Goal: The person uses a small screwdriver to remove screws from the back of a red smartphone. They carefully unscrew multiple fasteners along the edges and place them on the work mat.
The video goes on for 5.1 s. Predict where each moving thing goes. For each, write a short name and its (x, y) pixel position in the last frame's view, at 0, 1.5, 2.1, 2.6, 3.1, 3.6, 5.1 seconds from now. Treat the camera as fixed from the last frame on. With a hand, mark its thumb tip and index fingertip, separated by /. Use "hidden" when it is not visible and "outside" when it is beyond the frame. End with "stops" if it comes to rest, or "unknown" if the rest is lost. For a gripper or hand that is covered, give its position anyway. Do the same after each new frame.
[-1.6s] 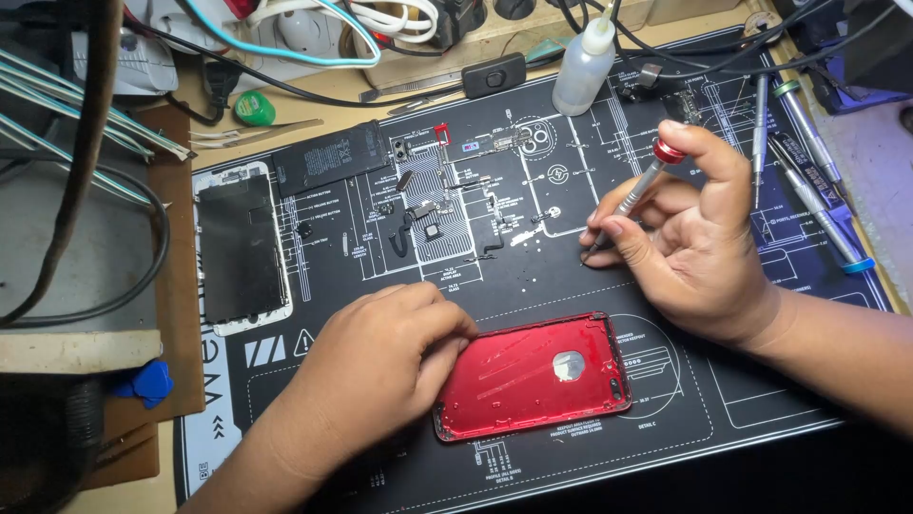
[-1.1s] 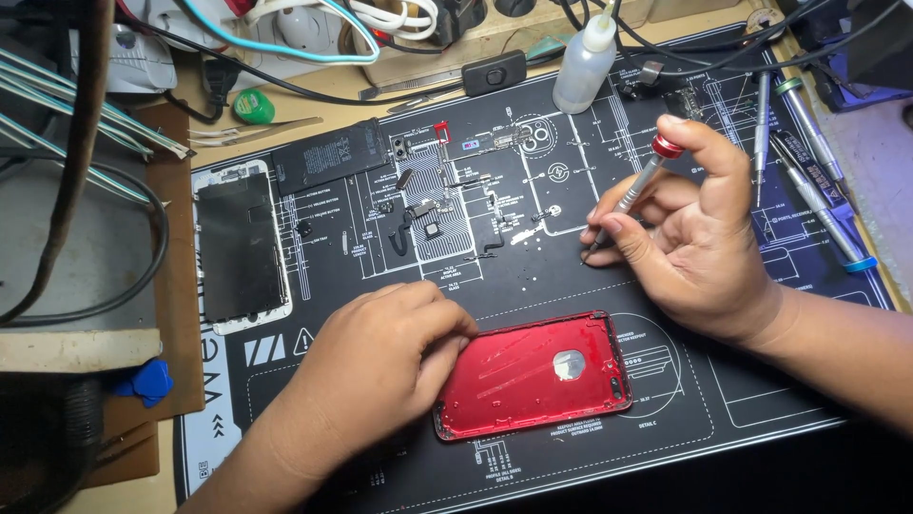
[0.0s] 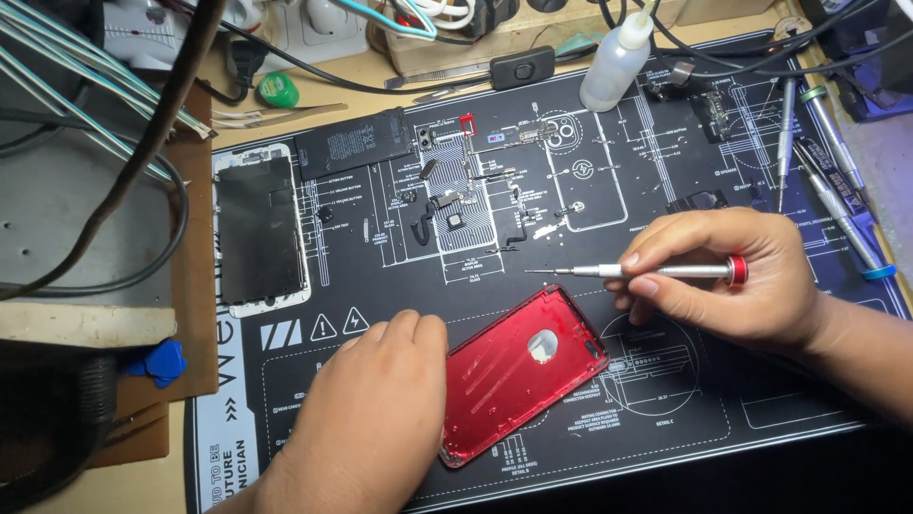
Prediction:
red smartphone back housing: (514, 374) (467, 354) stops
small silver screwdriver with red cap: (642, 270) (456, 364) (451, 367) (451, 368) (452, 367) (455, 362) (456, 370)
left hand: (400, 383)/(426, 373) (372, 387)/(381, 365) (366, 366)/(384, 371) (356, 383)/(382, 376) (392, 367)/(381, 383) (386, 383)/(390, 358) (393, 372)/(396, 366)
right hand: (638, 288)/(631, 275) (502, 379)/(468, 351) (503, 377)/(460, 354) (502, 378)/(461, 353) (504, 381)/(465, 351) (506, 380)/(469, 347) (500, 388)/(468, 358)

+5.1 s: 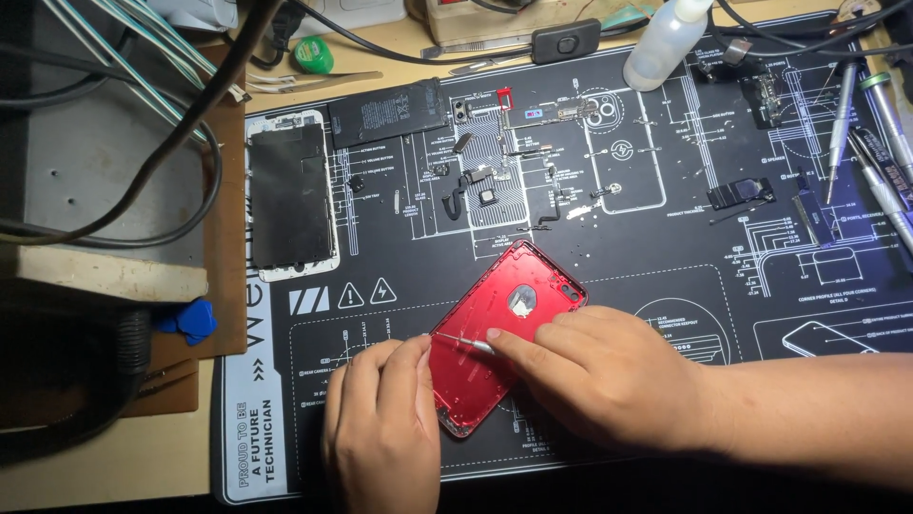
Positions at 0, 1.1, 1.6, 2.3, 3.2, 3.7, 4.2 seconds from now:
left hand: (420, 344)/(423, 338) (419, 362)/(422, 354) (422, 357)/(421, 348) (424, 356)/(427, 348) (428, 359)/(426, 352) stops

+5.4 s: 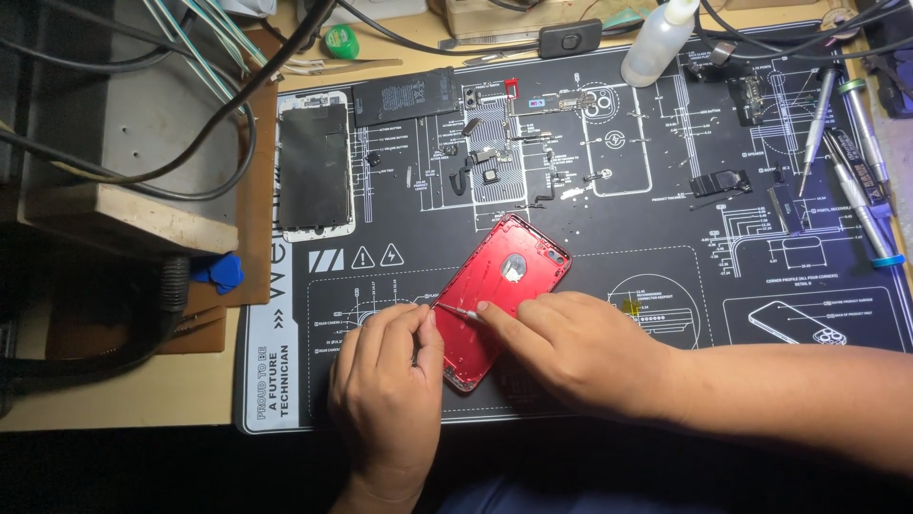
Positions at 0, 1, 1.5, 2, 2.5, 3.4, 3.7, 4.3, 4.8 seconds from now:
red smartphone back housing: (494, 298) (479, 289) (478, 292) (482, 294) (484, 295) (479, 293) stops
small silver screwdriver with red cap: (472, 316) (454, 312) (455, 315) stops
left hand: (418, 311)/(423, 316) (413, 320)/(418, 313) (411, 320)/(417, 314) (415, 322)/(423, 313) (416, 317)/(424, 314) (412, 327)/(418, 311) (415, 329)/(419, 319) (415, 333)/(422, 319) (410, 327)/(416, 300)
right hand: (522, 335)/(486, 309) (502, 345)/(475, 314) (505, 338)/(475, 314) (503, 346)/(474, 317) (503, 346)/(476, 315) (502, 345)/(474, 314) (498, 345)/(471, 314) (502, 340)/(473, 311) (485, 333)/(483, 317)

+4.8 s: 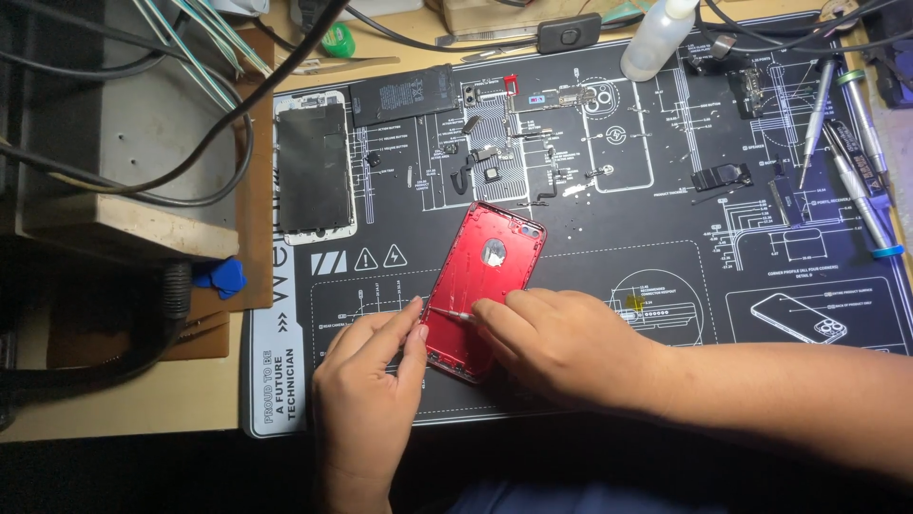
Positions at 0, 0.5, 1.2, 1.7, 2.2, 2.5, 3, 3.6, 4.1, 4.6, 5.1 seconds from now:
right hand: (490, 333)/(488, 317) (504, 339)/(492, 322) (487, 331)/(489, 309) (496, 338)/(504, 336) (491, 336)/(485, 321) (487, 327)/(478, 314) (482, 324)/(476, 307) (482, 329)/(480, 313) (482, 335)/(479, 320) (484, 332)/(479, 321) (489, 337)/(497, 337)

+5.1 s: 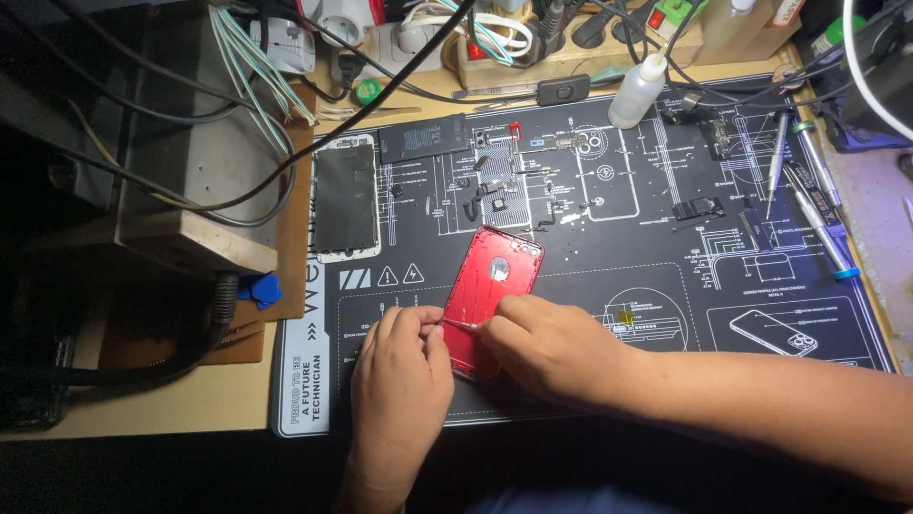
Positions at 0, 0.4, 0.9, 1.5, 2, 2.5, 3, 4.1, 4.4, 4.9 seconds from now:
red smartphone back housing: (488, 303) (488, 299) (487, 298) (492, 304) (495, 309) (506, 324) (507, 319) (639, 316) stops
small silver screwdriver with red cap: (472, 327) (473, 326) (492, 315) (587, 205) (580, 208) (587, 231) (629, 214) (690, 186) (677, 199) (686, 206)
left hand: (431, 335)/(440, 323) (433, 333)/(441, 316) (427, 328)/(436, 311) (418, 316)/(438, 303) (423, 306)/(443, 299) (439, 303)/(462, 297) (452, 292)/(469, 291) (572, 287)/(570, 290) (561, 296)/(565, 300) (560, 295)/(560, 298)
right hand: (497, 343)/(504, 343) (499, 344)/(504, 343) (511, 331)/(491, 297) (549, 226)/(584, 229) (542, 242)/(585, 235) (560, 273)/(610, 256) (601, 247)/(652, 240) (659, 209)/(719, 218) (684, 204)/(713, 227) (676, 211)/(665, 221)

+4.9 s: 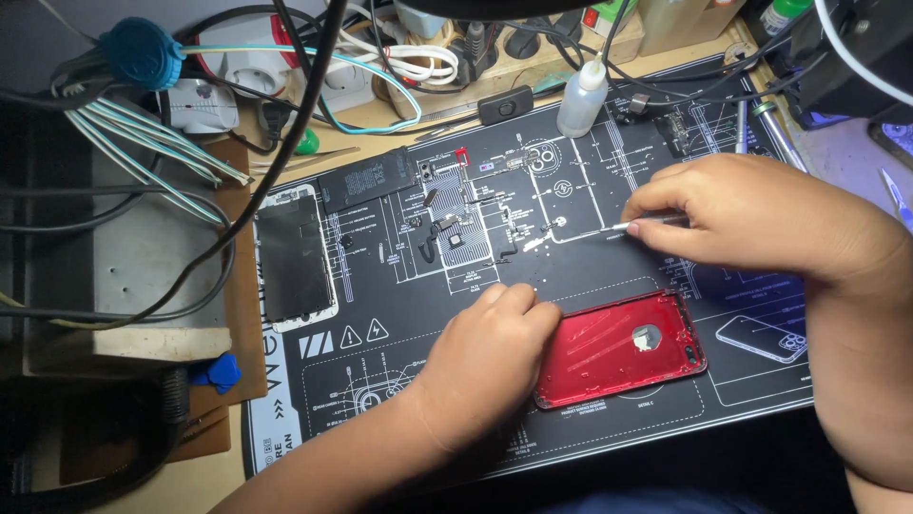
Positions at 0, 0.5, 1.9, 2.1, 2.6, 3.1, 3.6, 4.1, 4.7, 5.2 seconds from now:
small silver screwdriver with red cap: (649, 221) (651, 224) (649, 224) (649, 225) (655, 220) (663, 214) (660, 206) (657, 202) (601, 271) (553, 297)
left hand: (531, 334)/(532, 337) (527, 327)/(505, 341) (508, 321)/(499, 333) (509, 321)/(496, 333) (509, 321)/(494, 332) (510, 320)/(495, 334) (508, 321)/(495, 333) (506, 322)/(496, 333) (507, 325)/(508, 324) (509, 326)/(503, 312)
right hand: (638, 230)/(630, 238) (634, 238)/(624, 239) (638, 235)/(626, 230) (638, 238)/(624, 233) (645, 228)/(634, 225) (649, 223)/(637, 221) (649, 207)/(639, 207) (645, 207)/(633, 208) (594, 288)/(573, 280) (560, 306)/(536, 296)

